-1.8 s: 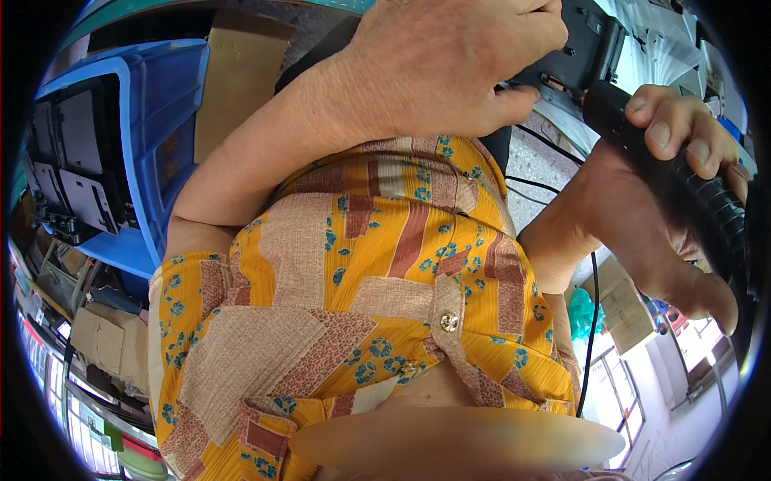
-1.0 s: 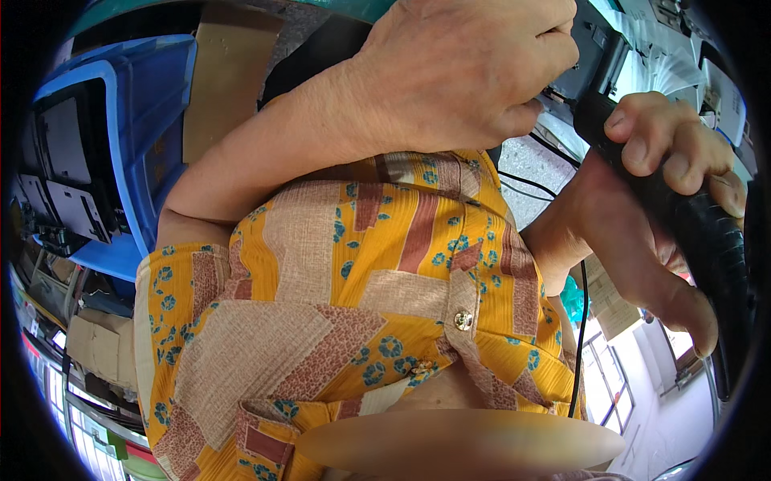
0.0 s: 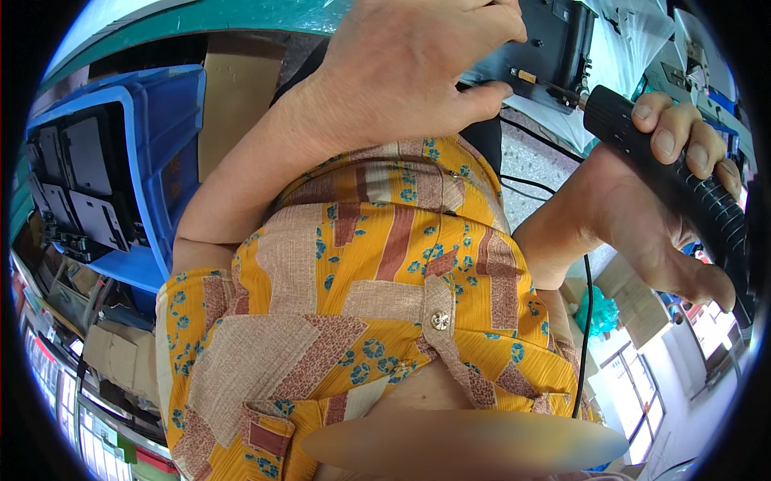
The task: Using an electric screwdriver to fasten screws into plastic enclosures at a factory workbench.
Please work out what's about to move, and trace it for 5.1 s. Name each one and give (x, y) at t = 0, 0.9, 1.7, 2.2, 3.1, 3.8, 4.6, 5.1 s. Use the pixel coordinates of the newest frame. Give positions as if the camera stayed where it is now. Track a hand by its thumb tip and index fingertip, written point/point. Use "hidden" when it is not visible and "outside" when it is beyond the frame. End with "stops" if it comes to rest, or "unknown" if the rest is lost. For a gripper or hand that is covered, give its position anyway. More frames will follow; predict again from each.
black electric screwdriver: (689, 186) (659, 153) (658, 156) (665, 159) (658, 127) (667, 142) stops
black plastic enclosure panel: (538, 42) (494, 32) (510, 1) outside (568, 1) outside (82, 252) (114, 216)
left hand: (495, 75)/(513, 42) (439, 35)/(466, 4) (461, 25)/outside outside outside outside (78, 264)/(67, 240) (109, 234)/(103, 226)
right hand: (705, 333)/(727, 191) (687, 247)/(684, 137) (679, 240)/(683, 142) (678, 237)/(687, 137) (705, 166)/(678, 104) (705, 184)/(681, 110) (708, 179)/(680, 108) (708, 178)/(683, 109)

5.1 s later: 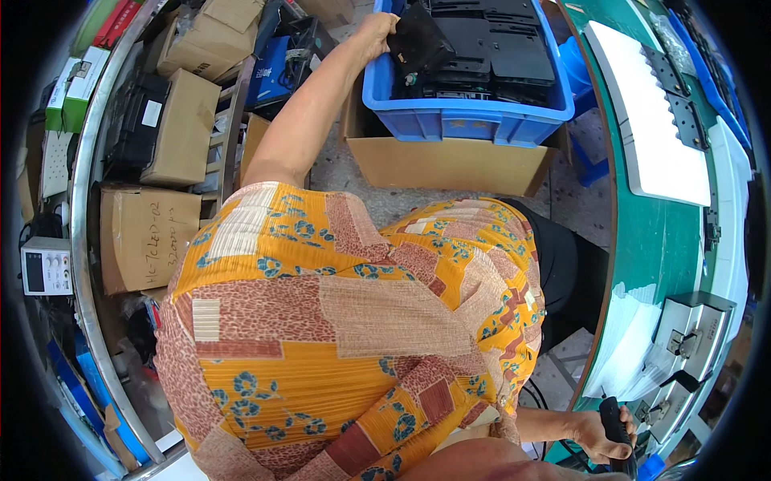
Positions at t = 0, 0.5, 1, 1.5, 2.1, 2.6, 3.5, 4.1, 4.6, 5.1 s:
black electric screwdriver: (616, 433) (613, 435) (615, 432) (614, 433) (616, 432) (612, 449) (605, 457) (606, 458) (608, 451) (608, 451)
black plastic enclosure panel: (420, 42) (422, 56) (416, 79) (416, 79) (416, 79) hidden hidden hidden hidden hidden
black plastic enclosure panel: (684, 120) (684, 120) (684, 120) (684, 120) (684, 120) (684, 120) (682, 128) (683, 137) (667, 315) (625, 330)
left hand: (396, 29)/(406, 24) (412, 37)/(410, 40) (439, 58)/(426, 64) (442, 49)/(420, 52) (441, 51)/(421, 55) (492, 43)/(475, 24) (704, 151)/(694, 104) (710, 165)/(702, 123) (648, 317)/(685, 293) (604, 350)/(625, 358)
right hand: (629, 452)/(633, 431) (626, 454)/(631, 432) (627, 452)/(630, 432) (626, 453)/(629, 432) (629, 452)/(632, 432) (616, 460)/(627, 437) (602, 464)/(616, 443) (601, 464)/(618, 442) (588, 475)/(622, 444) outside/(624, 447)

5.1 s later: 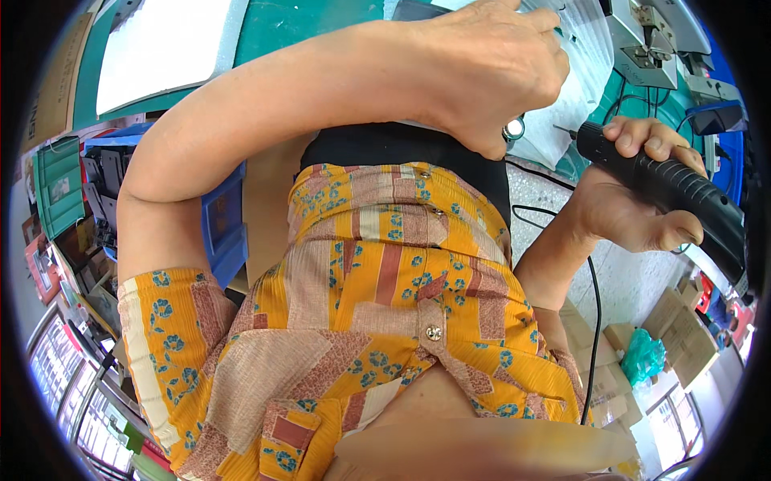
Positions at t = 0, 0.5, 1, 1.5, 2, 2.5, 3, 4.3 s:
black electric screwdriver: (675, 186) (664, 178) (664, 182) (661, 182) (661, 180) (662, 179) (665, 181) (730, 154)
black plastic enclosure panel: (464, 72) (470, 89) (490, 96) (496, 97) (498, 92) (497, 98) (489, 86) (467, 61)
left hand: (494, 111)/(526, 70) (442, 105)/(493, 10) (501, 120)/(509, 114) (497, 122)/(511, 111) (505, 122)/(511, 114) (506, 122)/(509, 114) (485, 123)/(498, 110) (498, 156)/(527, 137)
right hand: (690, 271)/(689, 154) (695, 299)/(690, 163) (697, 298)/(694, 168) stops

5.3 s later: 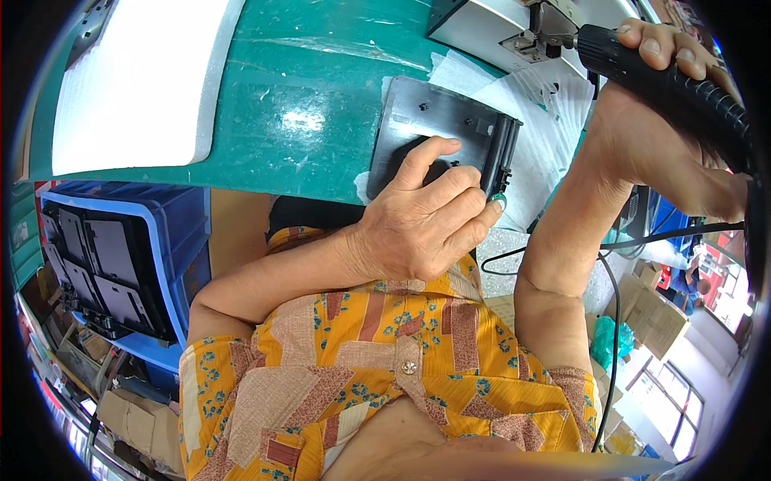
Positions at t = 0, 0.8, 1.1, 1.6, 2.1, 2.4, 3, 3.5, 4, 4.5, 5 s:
black electric screwdriver: (681, 94) (656, 181) (626, 223) hidden hidden hidden (627, 268) (676, 96) (670, 87) (672, 95) (622, 266)
black plastic enclosure panel: (443, 138) (441, 134) (436, 147) (431, 151) (430, 150) (429, 149) (427, 138) (433, 138) (432, 140) (436, 140) (433, 146)
left hand: (474, 225)/(494, 205) (470, 221)/(491, 203) (463, 209)/(482, 198) (477, 205)/(481, 200) (475, 203)/(478, 198) (464, 212)/(474, 200) (461, 218)/(474, 209) (474, 217)/(471, 218) (476, 220)/(469, 220) (476, 218)/(476, 214) (458, 205)/(477, 198)
right hand: (745, 218)/(701, 71) (717, 306)/(709, 171) (677, 344)/(670, 219) unknown

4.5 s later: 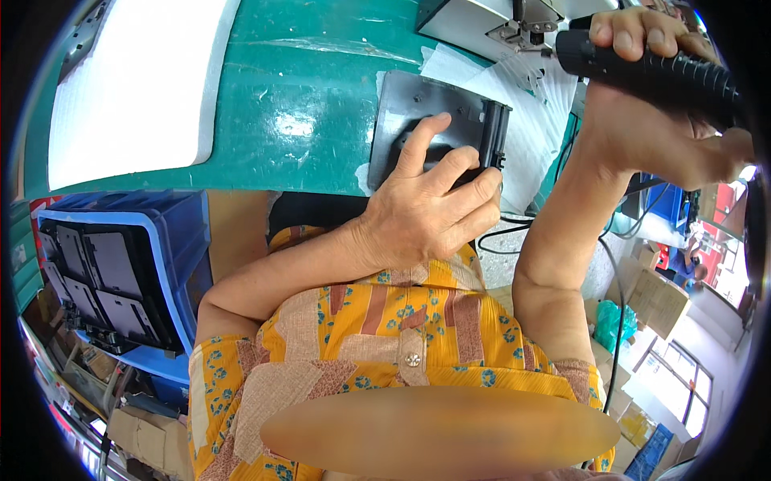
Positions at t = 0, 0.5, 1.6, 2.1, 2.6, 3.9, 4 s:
black electric screwdriver: (663, 75) (628, 240) (601, 251) (599, 262) (586, 288) (591, 232) (591, 231)
black plastic enclosure panel: (438, 130) (437, 135) (464, 163) (464, 162) (464, 144) (430, 163) (429, 164)
left hand: (482, 204)/(483, 199) (465, 192)/(484, 183) (454, 178)/(473, 173) (467, 187)/(483, 179) (472, 196)/(485, 176) (408, 170)/(412, 175) (410, 171)/(413, 177)

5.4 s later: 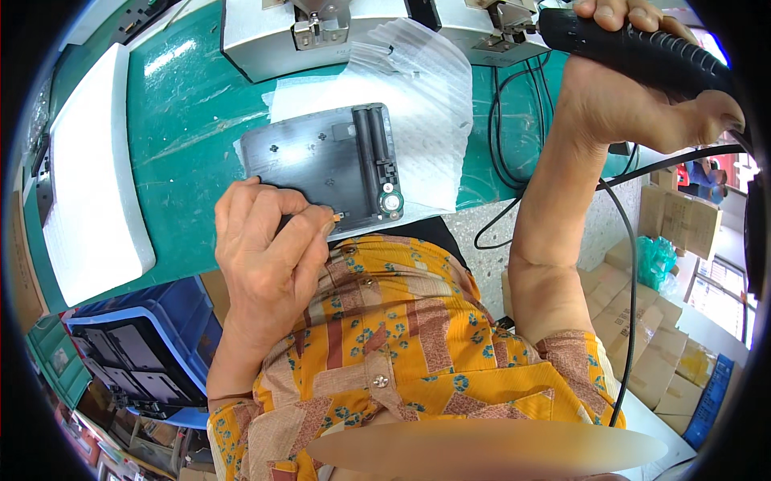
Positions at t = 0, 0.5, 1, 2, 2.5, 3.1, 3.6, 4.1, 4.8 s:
black electric screwdriver: (644, 58) (624, 22) (631, 109) (490, 194) (481, 208) (426, 317) (606, 267) (655, 67) (646, 48)
black plastic enclosure panel: (322, 168) (321, 167) (322, 171) (335, 186) (340, 179) (331, 165) (327, 168) (320, 169) (320, 169)
left hand: (313, 226)/(319, 217) (315, 223)/(318, 214) (317, 222)/(318, 212) (325, 214)/(312, 222) (337, 213)/(322, 216) (348, 222)/(334, 213) (333, 215)/(330, 209) (319, 220)/(319, 215) (322, 223)/(322, 218)

